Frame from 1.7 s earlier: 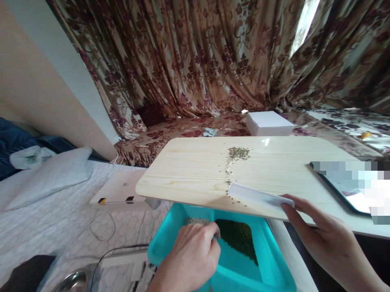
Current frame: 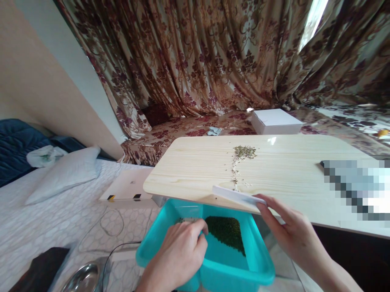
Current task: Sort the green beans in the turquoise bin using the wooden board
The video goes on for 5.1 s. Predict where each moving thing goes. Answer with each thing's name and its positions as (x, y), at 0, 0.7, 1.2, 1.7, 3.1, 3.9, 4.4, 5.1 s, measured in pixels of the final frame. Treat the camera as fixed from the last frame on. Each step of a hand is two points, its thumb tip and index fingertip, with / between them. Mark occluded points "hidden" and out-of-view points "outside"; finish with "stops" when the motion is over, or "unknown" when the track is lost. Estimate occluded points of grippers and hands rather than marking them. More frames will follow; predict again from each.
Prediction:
turquoise plastic bin: (209, 243) (220, 245) (220, 246) (220, 245) (261, 250) (255, 248) (229, 244) (223, 242)
white paper card: (237, 198) (270, 196) (262, 195) (246, 194) (261, 199) (244, 210) (262, 182) (263, 179)
left hand: (198, 234)/(209, 236) (209, 234)/(218, 237) (209, 234)/(218, 237) (209, 233)/(218, 237) (256, 257)/(259, 262) (253, 258)/(255, 260) (218, 241)/(227, 244) (210, 238)/(221, 239)
right hand: (262, 208)/(252, 204) (294, 206)/(289, 201) (286, 203)/(279, 198) (268, 199)/(260, 197) (288, 211)/(276, 204) (273, 217)/(256, 212) (285, 189)/(274, 186) (285, 186)/(278, 184)

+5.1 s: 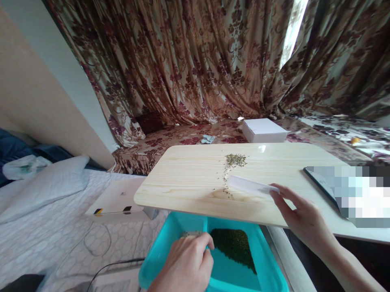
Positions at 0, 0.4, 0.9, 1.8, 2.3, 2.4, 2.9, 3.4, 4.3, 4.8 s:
white paper card: (252, 187) (249, 187) (248, 191) (253, 186) (249, 183) (250, 186) (256, 194) (255, 196) (251, 195) (251, 198)
right hand: (271, 193)/(266, 191) (265, 187)/(264, 188) (266, 190)/(265, 192) (270, 186)/(267, 184) (262, 181)/(264, 185) (262, 183)/(266, 189) (272, 191)/(274, 195) (271, 191)/(271, 193) (266, 189)/(267, 192) (265, 190)/(266, 192)

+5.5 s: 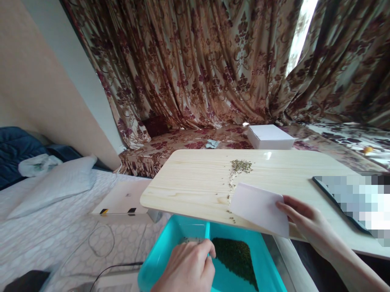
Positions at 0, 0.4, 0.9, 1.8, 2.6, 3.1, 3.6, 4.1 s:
white paper card: (259, 208) (253, 206) (252, 215) (262, 198) (255, 195) (252, 192) stops
right hand: (274, 202)/(277, 203) (267, 199)/(269, 202) (265, 204)/(265, 206) (276, 195)/(279, 199) (265, 189)/(270, 196) stops

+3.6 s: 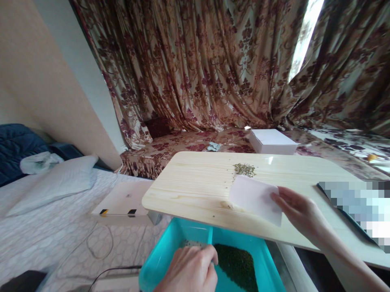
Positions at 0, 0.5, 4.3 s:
white paper card: (255, 199) (257, 197) (250, 218)
right hand: (268, 193)/(274, 201) (269, 193)/(274, 200) (260, 213)/(261, 218)

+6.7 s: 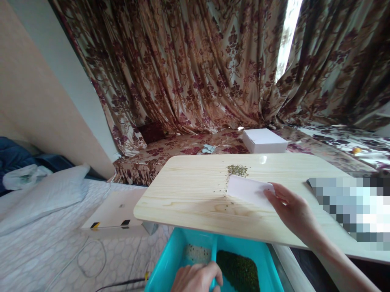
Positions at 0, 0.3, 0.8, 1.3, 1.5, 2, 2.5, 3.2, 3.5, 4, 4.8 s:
turquoise plastic bin: (216, 263) (216, 263) (215, 264) (215, 263) (215, 264) (212, 263) (211, 264) (212, 266) (213, 265) (211, 261) (208, 264)
white paper card: (249, 191) (243, 194) (254, 199) (252, 197) (250, 200) (252, 201) (246, 201) (253, 211) (252, 206) (248, 205) (258, 213)
left hand: (210, 290)/(220, 283) (211, 291)/(220, 284) (211, 291)/(220, 284) (210, 291)/(219, 284) (211, 291)/(220, 284) (205, 277)/(214, 275) (205, 279)/(214, 277) (205, 274)/(215, 273) (206, 272)/(216, 271) (203, 268)/(213, 267) (200, 263)/(210, 266)
right hand: (263, 189)/(260, 188) (257, 190)/(254, 189) (272, 200)/(268, 198) (269, 197)/(265, 196) (268, 200)/(265, 199) (270, 203)/(266, 199) (265, 202)/(260, 198) (274, 218)/(269, 212) (271, 209)/(266, 206) (265, 207)/(260, 203) (278, 223)/(272, 216)

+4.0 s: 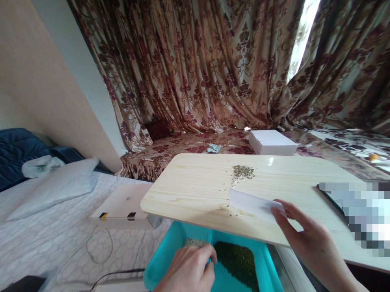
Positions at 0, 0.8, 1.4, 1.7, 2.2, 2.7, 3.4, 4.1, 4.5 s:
turquoise plastic bin: (214, 258) (212, 261) (207, 261) (196, 258) (206, 255) (209, 257) (211, 253) (216, 257) (219, 255)
white paper card: (255, 206) (265, 215) (252, 238) (229, 218) (243, 223) (251, 190) (239, 185) (242, 194) (241, 196)
left hand: (207, 264)/(216, 265) (204, 259)/(214, 263) (198, 257)/(208, 259) (188, 257)/(197, 260) (200, 261)/(210, 262) (203, 263)/(213, 263) (204, 264)/(213, 264) (209, 262)/(218, 264) (210, 263)/(221, 264)
right hand: (273, 209)/(268, 206) (286, 227)/(280, 219) (268, 247)/(259, 239) (251, 230)/(241, 224) (264, 234)/(252, 223) (270, 199)/(262, 195) (252, 186)/(244, 184) (261, 200)/(252, 196) (261, 203)/(250, 200)

